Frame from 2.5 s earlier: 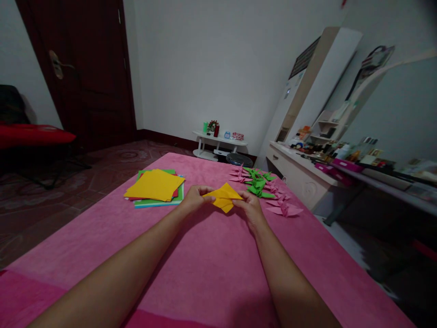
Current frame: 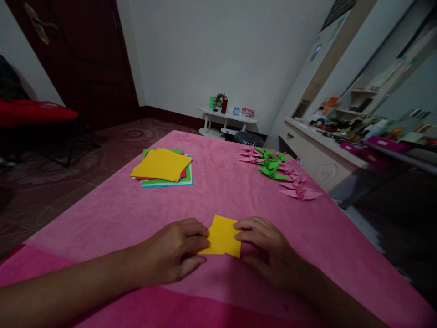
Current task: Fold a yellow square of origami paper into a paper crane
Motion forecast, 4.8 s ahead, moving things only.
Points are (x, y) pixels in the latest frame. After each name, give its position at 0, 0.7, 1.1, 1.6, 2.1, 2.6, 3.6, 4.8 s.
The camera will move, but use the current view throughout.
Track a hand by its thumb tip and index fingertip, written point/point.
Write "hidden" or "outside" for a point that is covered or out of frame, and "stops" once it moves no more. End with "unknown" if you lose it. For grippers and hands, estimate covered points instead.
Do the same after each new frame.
folded yellow origami paper: (223, 237) (221, 236) (219, 235) (220, 236) (218, 236) (217, 236) (220, 235) (221, 228)
left hand: (203, 259)/(215, 249) (204, 258)/(212, 256) (205, 258)/(214, 253) (202, 258)/(212, 256) (201, 256)/(211, 254) (202, 258)/(214, 251) (206, 265)/(215, 256) (211, 251)/(212, 248)
right hand: (246, 254)/(237, 238) (238, 242)/(234, 245) (231, 237)/(231, 244) (231, 239)/(232, 246) (229, 239)/(236, 245) (229, 240)/(238, 243) (233, 243)/(233, 252) (233, 230)/(238, 237)

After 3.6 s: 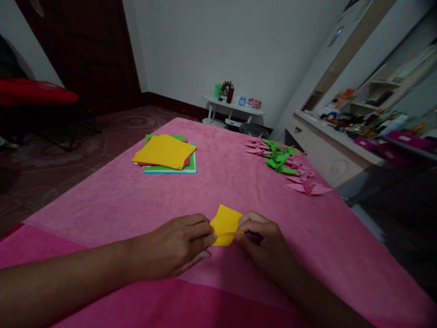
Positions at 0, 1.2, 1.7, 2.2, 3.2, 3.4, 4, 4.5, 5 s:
folded yellow origami paper: (225, 225) (227, 218) (234, 197) (233, 197) (235, 190) (235, 191) (236, 191) (236, 189) (229, 179)
left hand: (211, 255)/(220, 246) (215, 241)/(216, 238) (224, 215)/(221, 217) unknown
right hand: (238, 234)/(239, 243) (238, 221)/(244, 228) (244, 200)/(245, 206) (243, 198)/(245, 204) (243, 191)/(247, 191) (244, 191)/(246, 186) (242, 193)/(245, 188) (240, 189)/(238, 186) (238, 178)/(235, 173)

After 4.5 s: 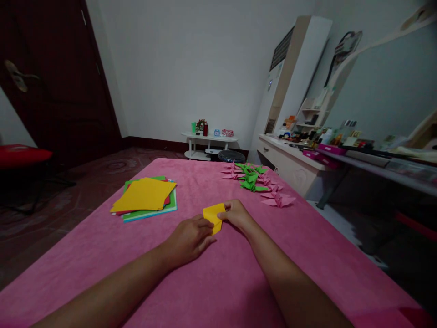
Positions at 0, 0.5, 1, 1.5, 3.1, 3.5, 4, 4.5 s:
folded yellow origami paper: (214, 218) (203, 210) (197, 204) (200, 209) (198, 234) (202, 234) stops
left hand: (215, 238)/(217, 235) (208, 218)/(209, 210) (202, 213)/(206, 212) (204, 216)/(208, 216) (207, 230)/(206, 216) (202, 233)/(200, 225) (196, 260)/(197, 241) (193, 241)/(196, 241)
right hand: (219, 216)/(217, 213) (210, 208)/(208, 204) (200, 209)/(203, 203) (208, 201)/(211, 217) (219, 220)/(215, 213) (219, 225)/(212, 224) (220, 229)/(209, 227) (217, 231)/(209, 229)

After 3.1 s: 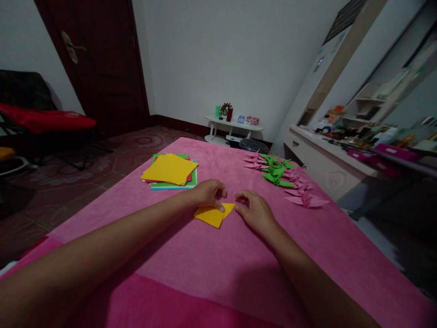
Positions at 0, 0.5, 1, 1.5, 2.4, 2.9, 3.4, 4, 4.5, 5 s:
left hand: (226, 212)/(225, 200) (221, 215)/(219, 207) (214, 237)/(216, 221) (212, 219)/(215, 220) (209, 213)/(204, 217) (209, 215)/(204, 219) (207, 217)/(205, 220) (206, 204)/(208, 203) (206, 213)/(207, 205) (202, 213)/(208, 207)
right hand: (238, 206)/(235, 198) (238, 211)/(231, 208) (238, 215)/(228, 210) (235, 216)/(227, 213) (230, 216)/(227, 216) (232, 216)/(229, 214) (231, 216)/(229, 216) (216, 214)/(215, 217) stops

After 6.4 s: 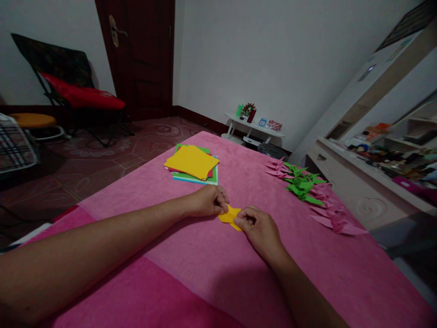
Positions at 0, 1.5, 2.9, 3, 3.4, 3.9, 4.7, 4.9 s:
folded yellow origami paper: (229, 216) (231, 218) (236, 218) (236, 219) (238, 220) (238, 215) (236, 220) (239, 226)
left hand: (223, 212)/(228, 213) (227, 213)/(225, 214) (231, 216)/(227, 215) (231, 216)/(227, 215) (230, 217)/(228, 214) (229, 216)/(227, 214) (231, 217)/(228, 214) (233, 220)/(229, 215)
right hand: (236, 219)/(238, 223) (233, 219)/(234, 220) (244, 222)/(246, 223) (243, 221)/(247, 222) (253, 221)/(247, 219) (235, 234)/(228, 226) (239, 222)/(243, 214) (238, 230)/(245, 225)

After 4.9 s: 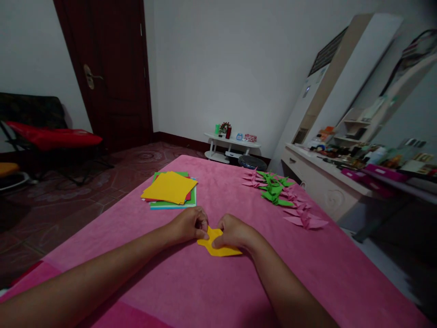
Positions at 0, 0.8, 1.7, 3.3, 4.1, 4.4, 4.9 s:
folded yellow origami paper: (216, 243) (231, 206) (225, 210) (221, 210) (219, 210) (219, 212) (218, 213)
left hand: (210, 238)/(206, 234) (229, 204)/(229, 205) (225, 203)/(222, 213) (224, 206)/(219, 211) (223, 206)/(217, 210) (219, 200)/(211, 211) (218, 198)/(218, 205)
right hand: (216, 247)/(221, 240) (230, 206)/(229, 210) (223, 211)/(224, 214) (218, 213)/(219, 219) (217, 215)/(215, 217) (216, 216)/(215, 219) (215, 218)/(215, 221)

